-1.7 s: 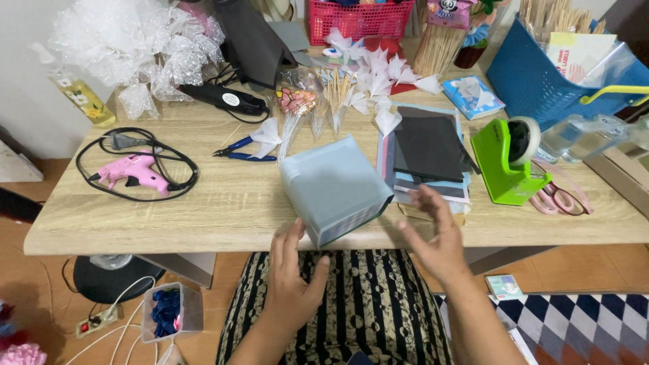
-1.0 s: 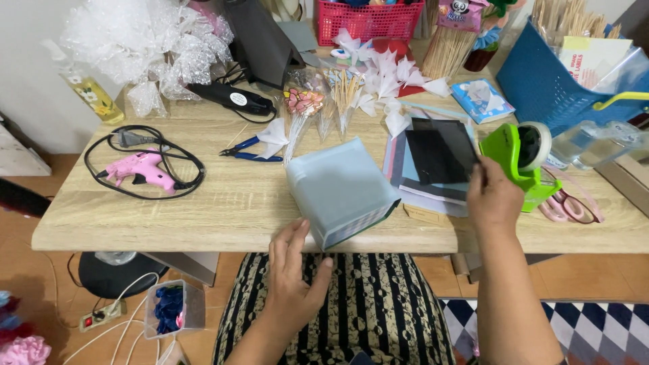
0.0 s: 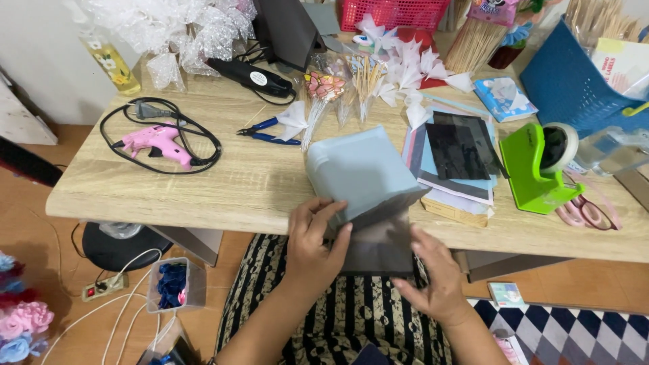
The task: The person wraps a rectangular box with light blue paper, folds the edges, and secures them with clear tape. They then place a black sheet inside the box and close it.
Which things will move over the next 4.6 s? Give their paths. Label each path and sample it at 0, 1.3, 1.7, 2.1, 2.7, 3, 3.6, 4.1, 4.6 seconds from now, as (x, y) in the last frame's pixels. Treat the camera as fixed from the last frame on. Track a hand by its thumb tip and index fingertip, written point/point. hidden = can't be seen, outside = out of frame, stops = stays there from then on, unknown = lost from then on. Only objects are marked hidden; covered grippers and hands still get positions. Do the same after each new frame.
box wrapped in light blue and green paper: (362, 174) (373, 191) (373, 188) (378, 184) (378, 191) (370, 193) (370, 193) (367, 189) (357, 187)
dark gray wrapping sheet: (375, 238) (300, 191) (302, 183) (304, 183) (311, 181) (308, 178) (315, 185) (373, 227) (357, 246)
left hand: (349, 228)/(344, 204) (333, 230)/(356, 244) (332, 230)/(353, 238) (359, 254)/(354, 235) (309, 198)/(292, 188) (304, 195)/(287, 177) (302, 196)/(312, 187) (351, 263)/(293, 182) (349, 237)/(295, 169)
right hand: (392, 278)/(414, 242) (406, 222)/(413, 221) (388, 241)/(438, 179) (356, 237)/(443, 170) (358, 235)/(441, 174) (354, 243)/(434, 176) (351, 243)/(429, 171) (350, 240)/(429, 169) (360, 271)/(364, 244)

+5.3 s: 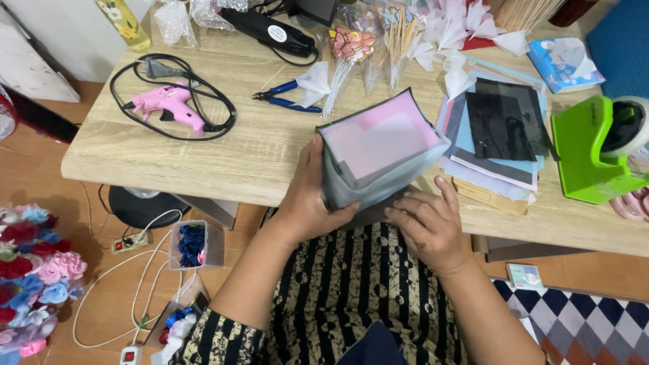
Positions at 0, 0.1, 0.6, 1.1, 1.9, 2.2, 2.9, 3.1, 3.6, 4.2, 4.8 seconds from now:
box wrapped in light blue and green paper: (380, 157) (380, 155) (382, 153) (381, 158) (366, 145) (358, 134) (366, 139) (368, 138) (360, 154) (380, 171) (395, 179)
dark gray wrapping sheet: (377, 212) (376, 209) (372, 205) (379, 204) (342, 208) (338, 197) (345, 199) (347, 198) (392, 188) (405, 212) (417, 223)
left hand: (357, 205)/(316, 129) (358, 207)/(317, 129) (358, 208)/(321, 127) (357, 216)/(320, 136) (364, 200)/(305, 153) (359, 186)/(305, 156) (365, 195)/(316, 155) (367, 195)/(316, 154) (361, 200)/(285, 145) (372, 220)/(306, 146) (385, 234)/(318, 146)
right hand: (388, 213)/(388, 212) (386, 207)/(386, 205) (386, 193)/(389, 193) (388, 193)/(428, 194) (464, 188)/(545, 144) outside outside outside (600, 192)/(602, 195) (452, 184)/(453, 181) (460, 181)/(505, 138)

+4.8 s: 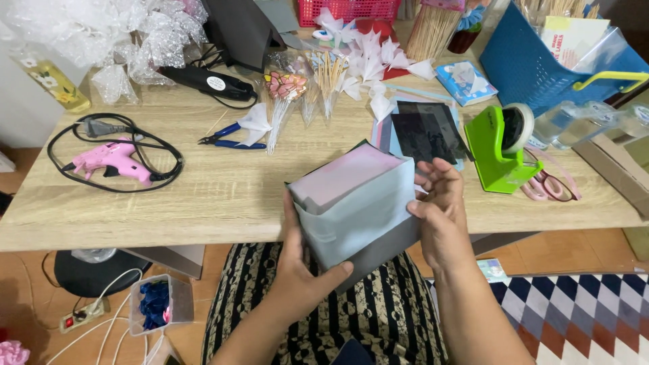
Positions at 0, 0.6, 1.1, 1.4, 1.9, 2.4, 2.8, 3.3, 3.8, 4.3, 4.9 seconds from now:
box wrapped in light blue and green paper: (355, 211) (339, 200) (325, 194) (321, 189) (333, 192) (339, 195) (338, 197) (347, 199) (344, 187) (346, 208) (348, 208)
dark gray wrapping sheet: (381, 248) (376, 231) (365, 220) (359, 214) (372, 220) (375, 221) (380, 222) (387, 226) (310, 172) (327, 183) (329, 188)
left hand: (354, 264)/(279, 191) (343, 252)/(263, 193) (335, 249)/(249, 196) (331, 242)/(245, 199) (347, 252)/(256, 195) (352, 252)/(267, 196) (357, 254)/(270, 196) (365, 257)/(277, 201) (367, 245)/(373, 249) (345, 258)/(351, 274) (300, 241)/(314, 206)
right hand: (412, 203)/(441, 160) (550, 148)/(544, 159) (544, 153)/(542, 164) (548, 171)/(548, 183) (489, 188)/(494, 193) (373, 246)/(371, 244) (365, 244)/(364, 240) (365, 243)/(402, 204) (436, 223)/(479, 190) (380, 243)/(349, 192) (388, 215)/(348, 203)

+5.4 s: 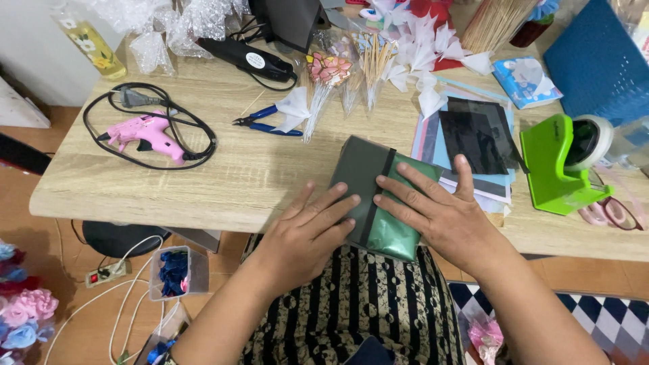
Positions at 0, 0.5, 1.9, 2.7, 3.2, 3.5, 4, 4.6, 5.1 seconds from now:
box wrapped in light blue and green paper: (383, 199) (367, 182) (369, 182) (367, 189) (368, 186) (367, 184) stops
dark gray wrapping sheet: (361, 177) (341, 174) (345, 176) (340, 181) stops
left hand: (337, 233)/(351, 226) (359, 232)/(357, 220) (368, 230)/(367, 223) (364, 224)/(367, 227) (367, 227)/(365, 230) (364, 231)/(364, 226) (357, 227)/(361, 224) stops
right hand: (424, 196)/(377, 196) (633, 163)/(643, 157) (555, 166)/(551, 167) (364, 151)/(353, 119) (370, 152)/(387, 105) (492, 141)/(508, 117) (577, 174)/(575, 192) (592, 169)/(589, 181) (572, 205)/(585, 219)

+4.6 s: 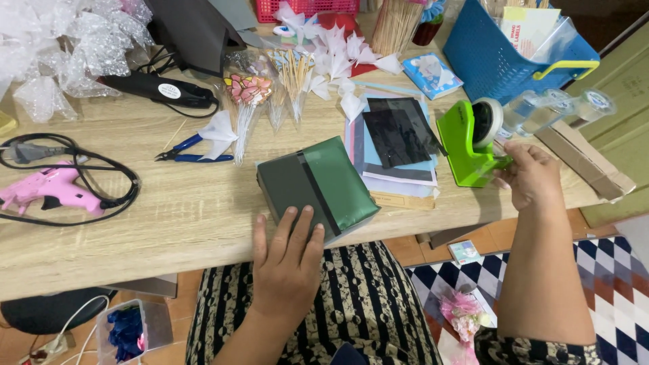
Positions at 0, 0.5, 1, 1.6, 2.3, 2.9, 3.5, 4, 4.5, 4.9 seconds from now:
box wrapped in light blue and green paper: (316, 190) (316, 191) (315, 196) (307, 196) (315, 197) (321, 189) (304, 199) stops
dark gray wrapping sheet: (290, 189) (290, 192) (289, 198) (286, 194) (293, 205) (305, 239) (283, 239) stops
large glossy black sheet: (399, 133) (399, 133) (399, 133) (399, 133) (399, 133) (399, 133) (399, 133) (396, 145) (386, 137) (407, 153)
small black sheet with clear film border: hidden hidden hidden hidden hidden hidden (410, 129) (408, 140) (441, 127) (486, 150)
left hand: (318, 237)/(321, 232) (318, 237)/(321, 234) (320, 238)/(323, 235) (320, 238)/(320, 235) (291, 253)/(261, 203) (295, 252)/(259, 205) (290, 245)/(246, 203) (288, 251)/(245, 207) (272, 260)/(230, 245) (385, 289)/(358, 225)
right hand: (508, 142)/(509, 152) (501, 175)/(513, 185) (410, 177)/(409, 168) (338, 216)/(331, 184) (386, 174)/(380, 168) (354, 229)/(360, 186) (382, 175)/(396, 150) (396, 173)/(399, 167) (473, 156)/(478, 158) (537, 209)/(542, 211)

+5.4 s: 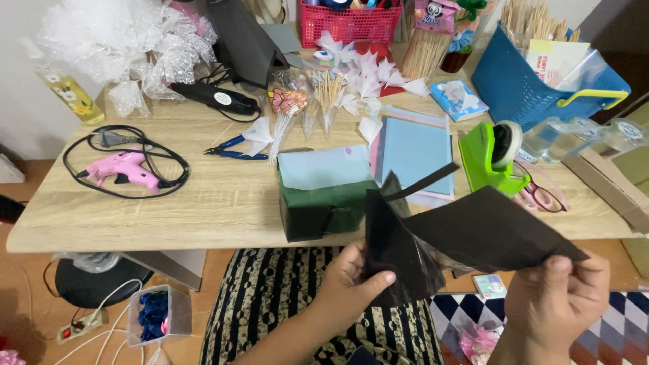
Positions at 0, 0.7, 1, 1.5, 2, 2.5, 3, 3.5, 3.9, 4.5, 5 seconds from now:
box wrapped in light blue and green paper: (327, 191) (327, 191) (327, 191) (327, 191) (313, 208) (323, 204) (329, 239) (329, 239) (332, 241) (333, 222) (335, 218)
dark gray wrapping sheet: (305, 224) (305, 224) (305, 224) (305, 224) (315, 240) (316, 241) (308, 246) stops
large glossy black sheet: (398, 253) (335, 270) (336, 267) (440, 182) (409, 180) (418, 157) (336, 185) (331, 197) (331, 197) (331, 202) (334, 196)
small black sheet with clear film border: (487, 231) (450, 161) (422, 183) stops
left hand: (391, 275)/(385, 251) (312, 303)/(298, 231) (308, 292)/(299, 213) (290, 215)/(259, 178) (297, 215)/(273, 180) (296, 227)/(298, 203) (279, 203)/(282, 193) (282, 203)/(280, 217) (283, 207)/(272, 192) (319, 245)/(310, 164) (307, 244)/(271, 149)
right hand: (561, 261)/(563, 261) (496, 182)/(510, 169) (442, 202)/(452, 164) (475, 194)/(521, 170) (445, 194)/(486, 170) (447, 174)/(471, 159) (373, 185)/(371, 170) (361, 220)/(355, 154) (352, 234)/(346, 159) (352, 241)/(344, 158) (366, 235)/(359, 157)

